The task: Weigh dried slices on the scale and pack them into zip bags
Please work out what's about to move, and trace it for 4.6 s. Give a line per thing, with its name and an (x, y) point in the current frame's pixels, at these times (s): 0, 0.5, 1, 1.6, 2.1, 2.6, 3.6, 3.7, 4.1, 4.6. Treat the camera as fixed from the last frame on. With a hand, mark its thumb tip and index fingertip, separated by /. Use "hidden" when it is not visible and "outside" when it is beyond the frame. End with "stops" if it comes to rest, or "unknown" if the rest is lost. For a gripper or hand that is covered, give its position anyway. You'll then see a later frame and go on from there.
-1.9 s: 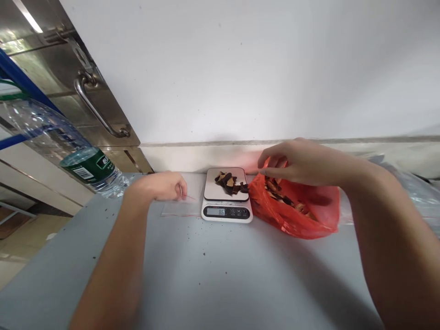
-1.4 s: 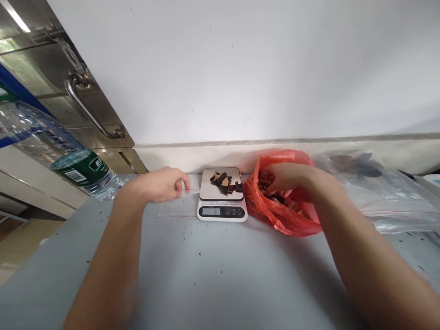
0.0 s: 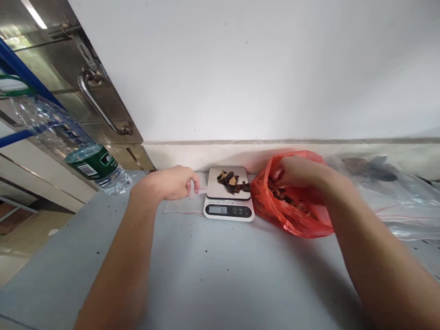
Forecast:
clear zip bag with red seal: hidden (185, 196) (185, 196) (184, 189) (200, 168) (202, 173) (185, 186) (185, 186) (190, 189) (195, 192)
right hand: (282, 185)/(282, 186) (237, 182)/(226, 187) (231, 183)/(225, 193) (249, 161)/(239, 164) (210, 171)/(226, 185) (215, 161)/(221, 165) (222, 185)/(229, 187) (225, 185)/(229, 188) (240, 188)/(230, 184) (238, 176)/(233, 176)

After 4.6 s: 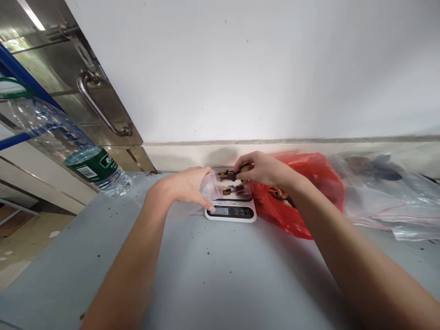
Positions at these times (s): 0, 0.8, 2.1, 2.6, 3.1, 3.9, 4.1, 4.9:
clear zip bag with red seal: (197, 193) (184, 188) (203, 190) hidden hidden (235, 173) (239, 167) (237, 176)
bunch of dark dried slices: (236, 177) (174, 205) (196, 207) hidden hidden (240, 195) (238, 191) (238, 198)
left hand: (214, 209)/(211, 186) (212, 193)/(205, 168) (230, 200)/(225, 173) unknown
right hand: (239, 177)/(235, 177) (216, 172)/(218, 161) (220, 178)/(209, 158) (245, 193)/(235, 194) (246, 187)/(237, 191) (241, 150)/(256, 158) (252, 149)/(268, 158) (260, 163)/(282, 171)

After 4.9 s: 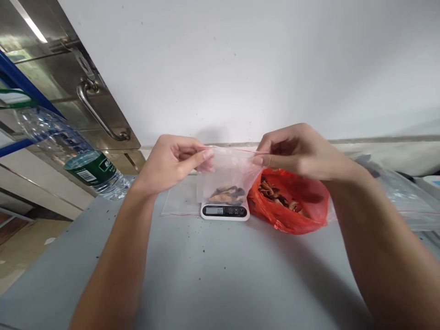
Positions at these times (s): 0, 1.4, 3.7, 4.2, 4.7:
clear zip bag with red seal: (227, 176) (241, 189) (377, 179) stops
red plastic bag: (289, 196) (289, 196) (284, 184) (291, 186) (288, 187)
bunch of dark dried slices: (226, 195) (237, 204) hidden hidden hidden
left hand: (217, 154)/(217, 162) (232, 163)/(229, 176) (255, 196)/(256, 208) (285, 212)/(266, 212) (250, 173)/(250, 183)
right hand: (246, 163)/(267, 171) (227, 170)/(251, 180) (291, 190)/(291, 182) unknown

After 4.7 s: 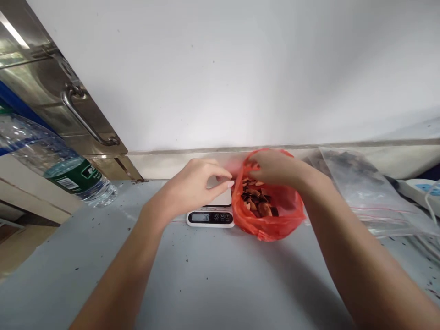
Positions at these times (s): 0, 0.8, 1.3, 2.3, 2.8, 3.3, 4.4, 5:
clear zip bag with red seal: (162, 209) (161, 209) (174, 180) (197, 184) (198, 185) (209, 192) (166, 208) (167, 205)
bunch of brown dried slices: hidden hidden hidden hidden hidden hidden (209, 172) (208, 188)
pale curled dried slice: hidden hidden hidden hidden hidden hidden (205, 176) (207, 197)
left hand: (229, 181)/(231, 190) (163, 220)/(165, 219) (179, 177)/(173, 175) (223, 208)/(222, 142) (214, 206)/(211, 157) (226, 216)/(227, 164) (179, 229)/(186, 191) (181, 223)/(188, 190)
right hand: (255, 174)/(256, 180) (222, 182)/(229, 193) unknown

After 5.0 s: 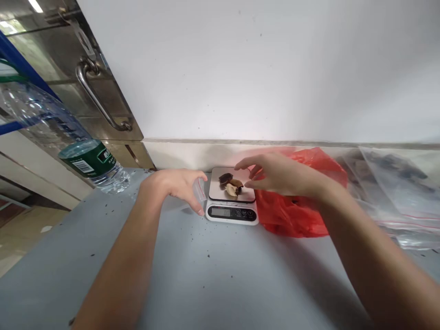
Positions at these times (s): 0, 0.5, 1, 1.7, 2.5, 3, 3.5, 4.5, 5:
clear zip bag with red seal: (187, 196) (189, 197) (158, 207) (158, 207) (181, 203) (183, 203) (186, 202) (183, 192) (176, 196)
pale curled dried slice: (232, 191) (232, 191) (217, 234) (224, 189) (223, 188) stops
left hand: (204, 217)/(206, 183) (204, 214)/(210, 189) (212, 232)/(220, 216) (230, 199)/(226, 195) (201, 210)/(196, 177) unknown
right hand: (244, 181)/(233, 176) (270, 182)/(287, 185) (283, 191)/(285, 194) (252, 172)/(246, 175) unknown

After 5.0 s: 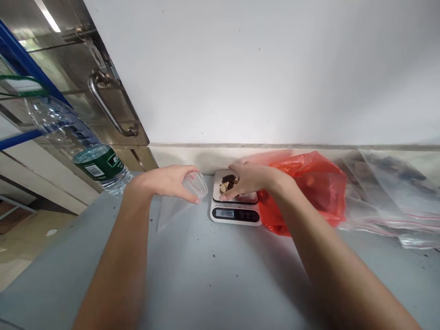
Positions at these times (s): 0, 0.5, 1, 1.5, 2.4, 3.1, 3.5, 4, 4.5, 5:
clear zip bag with red seal: (183, 197) (185, 200) (189, 200) (196, 193) (188, 189) (215, 190) (219, 179) (239, 175) (243, 180) (244, 176)
bunch of brown dried slices: (230, 182) (230, 183) (232, 183) (234, 173) (176, 204) (208, 202) (206, 201) (230, 194) (231, 198) (228, 195)
pale curled dried slice: (224, 188) (224, 187) (223, 187) (223, 187) hidden hidden (212, 193) (238, 189) (239, 196) (239, 193)
left hand: (202, 202)/(197, 171) (206, 206)/(202, 174) (212, 207)/(209, 177) (221, 205)/(221, 171) (208, 194)/(201, 163) (236, 195)/(234, 156) (227, 180)/(230, 146) (235, 157)/(230, 165) (228, 159)/(225, 167) (229, 151)/(229, 159)
right hand: (222, 202)/(228, 181) (229, 197)/(236, 196) (244, 193)/(236, 194) (236, 180)/(227, 177) unknown

